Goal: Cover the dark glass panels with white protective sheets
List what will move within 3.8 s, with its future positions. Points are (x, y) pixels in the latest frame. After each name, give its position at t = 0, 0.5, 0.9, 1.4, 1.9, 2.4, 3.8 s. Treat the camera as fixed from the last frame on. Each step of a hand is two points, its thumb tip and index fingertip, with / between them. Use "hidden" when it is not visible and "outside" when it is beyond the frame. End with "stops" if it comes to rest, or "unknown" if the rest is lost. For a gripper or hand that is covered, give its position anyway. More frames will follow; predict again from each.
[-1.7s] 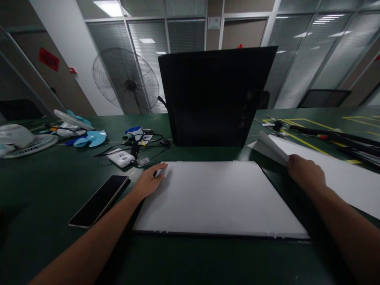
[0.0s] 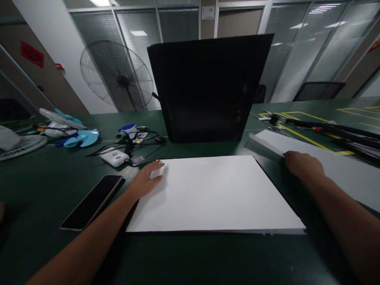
frosted white sheet: (330, 166) (264, 183) (208, 191) (211, 190) (211, 192) (211, 192) (222, 170)
right hand: (286, 156)/(289, 159) (230, 181)/(229, 174) (202, 228)/(195, 209) (210, 237)/(193, 220) (205, 247)/(187, 227) (205, 246)/(188, 224) (239, 205)/(226, 200)

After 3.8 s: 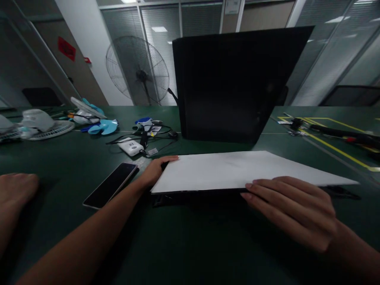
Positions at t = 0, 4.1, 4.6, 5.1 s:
left hand: (173, 170)/(178, 159) (169, 165)/(173, 161) (171, 164)/(174, 160) (168, 154)/(175, 156)

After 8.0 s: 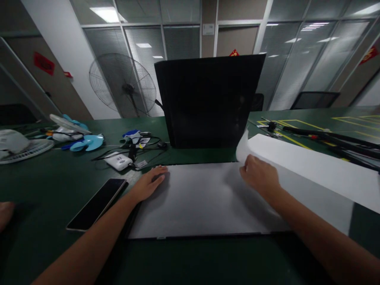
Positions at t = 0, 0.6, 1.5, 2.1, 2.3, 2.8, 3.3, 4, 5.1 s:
translucent white sheet: (297, 190) (202, 199) (200, 200) (200, 200) (200, 200) (200, 200) hidden hidden hidden
opaque white sheet: (318, 164) (318, 164) (304, 162) (298, 169) (245, 159) (203, 191) (203, 196) stops
frosted white sheet: hidden hidden hidden (273, 165) (273, 165) (273, 165) (273, 165) (273, 165) (309, 166)
left hand: (165, 177)/(168, 172) (162, 178)/(158, 164) (165, 180)/(167, 172) (164, 180)/(166, 172) (165, 177)/(166, 172) (157, 168)/(163, 169) (158, 181)/(158, 162) (165, 179)/(164, 167) (166, 182)/(167, 172)
right hand: (245, 168)/(247, 166) (197, 239)/(193, 218) (276, 163)/(283, 161) (269, 152)/(277, 155) (236, 169)/(237, 166) (206, 233)/(202, 218) (207, 249)/(193, 216) (210, 216)/(198, 191) (284, 166)/(286, 164)

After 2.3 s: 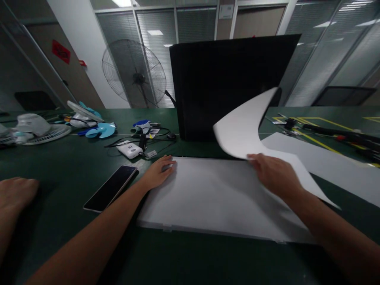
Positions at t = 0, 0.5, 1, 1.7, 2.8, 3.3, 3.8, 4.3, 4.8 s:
opaque white sheet: (267, 154) (225, 185) (223, 190) (223, 189) (223, 189) (223, 189) hidden hidden hidden
frosted white sheet: (330, 165) (330, 165) (330, 165) (330, 165) (336, 169) (280, 158) (221, 191) (221, 190) (223, 187)
left hand: (175, 168)/(176, 163) (169, 158)/(173, 159) (168, 171)/(169, 152) (175, 170)/(174, 158) (177, 173)/(177, 163) (176, 166)/(175, 158) (171, 163)/(173, 155) (171, 166)/(169, 153) (172, 165)/(173, 158)
right hand: (252, 165)/(252, 162) (218, 227)/(213, 211) (219, 243)/(204, 208) (224, 211)/(211, 184) (305, 166)/(307, 165) (246, 172)/(247, 171) (209, 229)/(210, 196) (211, 239)/(205, 197) (215, 243)/(205, 194)

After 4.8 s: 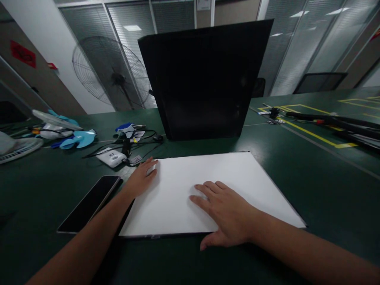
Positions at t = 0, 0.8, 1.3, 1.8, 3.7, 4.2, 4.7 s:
frosted white sheet: (208, 188) (208, 187) (207, 180) (209, 168) hidden hidden hidden
left hand: (156, 170)/(158, 162) (154, 171)/(158, 163) (160, 189)/(166, 174) (160, 207)/(175, 182) (288, 127)/(290, 121) (192, 175)/(200, 170) (139, 159)/(150, 161)
right hand: (199, 253)/(190, 198) (198, 226)/(184, 221) (204, 217)/(190, 208) (213, 187)/(199, 182) unknown

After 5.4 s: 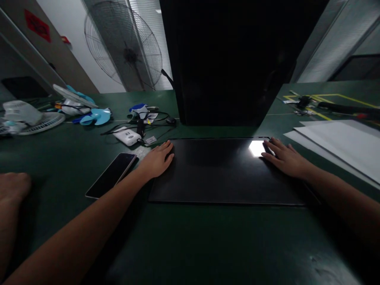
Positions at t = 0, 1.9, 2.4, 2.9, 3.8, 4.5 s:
dark glass panel: (223, 169) (242, 129) (229, 126) (226, 166) (229, 167) (231, 165)
left hand: (173, 155)/(173, 146) (144, 129)/(143, 144) unknown
right hand: (264, 152)/(265, 142) outside (340, 125)/(318, 140) (283, 145)/(289, 153) (254, 164)/(259, 146) (303, 143)/(314, 131)

